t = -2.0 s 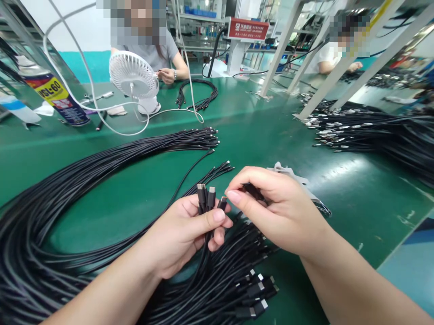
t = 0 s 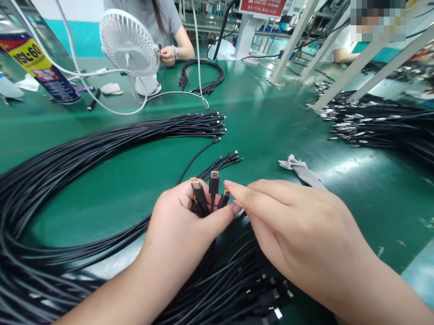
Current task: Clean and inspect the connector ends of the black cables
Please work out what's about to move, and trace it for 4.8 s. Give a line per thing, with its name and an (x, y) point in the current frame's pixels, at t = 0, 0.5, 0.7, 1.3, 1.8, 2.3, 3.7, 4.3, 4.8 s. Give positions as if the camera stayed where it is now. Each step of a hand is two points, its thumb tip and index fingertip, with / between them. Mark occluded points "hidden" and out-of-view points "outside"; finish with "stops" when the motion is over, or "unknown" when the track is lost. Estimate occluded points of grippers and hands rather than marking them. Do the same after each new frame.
bunch of black cables: (209, 202) (210, 202) (211, 202) (211, 201) (211, 201) (217, 208) (214, 206) (212, 199) (209, 194)
thin black scraping tool: hidden hidden hidden hidden hidden (257, 193) (267, 187) (255, 176) hidden
left hand: (240, 206)/(220, 213) (240, 206)/(221, 211) (240, 206)/(220, 211) (240, 204)/(218, 208) (240, 205)/(219, 210) (248, 216)/(228, 218) (246, 214)/(227, 214) (246, 200)/(229, 202) (242, 198)/(230, 202)
right hand: (253, 201)/(227, 188) (257, 201)/(228, 187) (258, 199)/(229, 186) (255, 200)/(229, 187) (255, 199)/(229, 187) (236, 191)/(241, 211) (242, 187)/(245, 204) (250, 180)/(239, 176) (249, 195)/(231, 194)

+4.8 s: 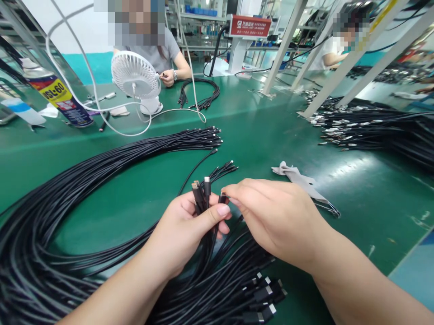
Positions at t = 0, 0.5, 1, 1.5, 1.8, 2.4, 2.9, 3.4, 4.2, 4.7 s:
left hand: (233, 204)/(224, 208) (236, 217)/(218, 205) (235, 214)/(218, 204) (233, 215)/(217, 205) (234, 214)/(219, 206) stops

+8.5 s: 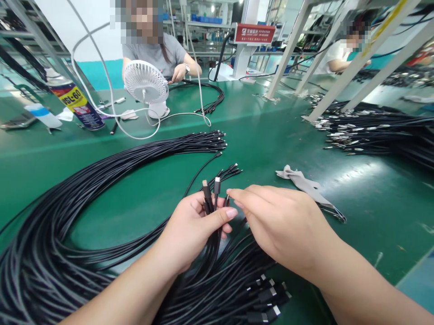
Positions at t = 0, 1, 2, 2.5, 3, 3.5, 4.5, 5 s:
left hand: (243, 213)/(226, 208) (239, 204)/(237, 207) (240, 207)/(233, 214) (239, 203)/(236, 219) (240, 203)/(238, 212) (245, 213)/(236, 221) (240, 207)/(235, 207) (238, 204)/(231, 207)
right hand: (247, 203)/(230, 199) (251, 190)/(243, 197) (250, 199)/(233, 201) (250, 199)/(233, 199) (253, 197)/(236, 200) (239, 196)/(235, 208) (247, 190)/(238, 191) (245, 200)/(231, 196)

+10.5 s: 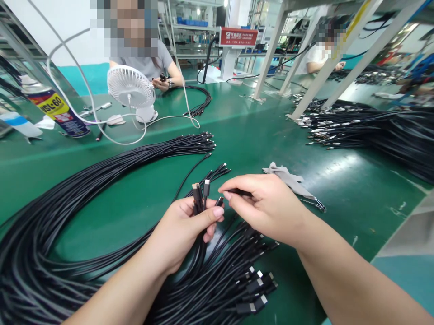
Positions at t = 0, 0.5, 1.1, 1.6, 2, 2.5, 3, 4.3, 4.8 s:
thin black scraping tool: (241, 192) (254, 184) (243, 194) (251, 188) (242, 194) (246, 184) (247, 191) hidden hidden
left hand: (228, 207)/(220, 213) (226, 204)/(221, 212) (230, 207)/(225, 216) (226, 210)/(233, 217) (227, 207)/(230, 221) (218, 194)/(223, 210) (222, 197)/(231, 215) (223, 201)/(225, 216) (223, 199)/(225, 213)
right hand: (229, 193)/(220, 197) (232, 181)/(230, 187) (221, 196)/(226, 209) (228, 184)/(225, 188) (220, 197)/(228, 209) (224, 181)/(226, 190) (216, 194)/(221, 203) (228, 203)/(222, 207) (234, 204)/(220, 200)

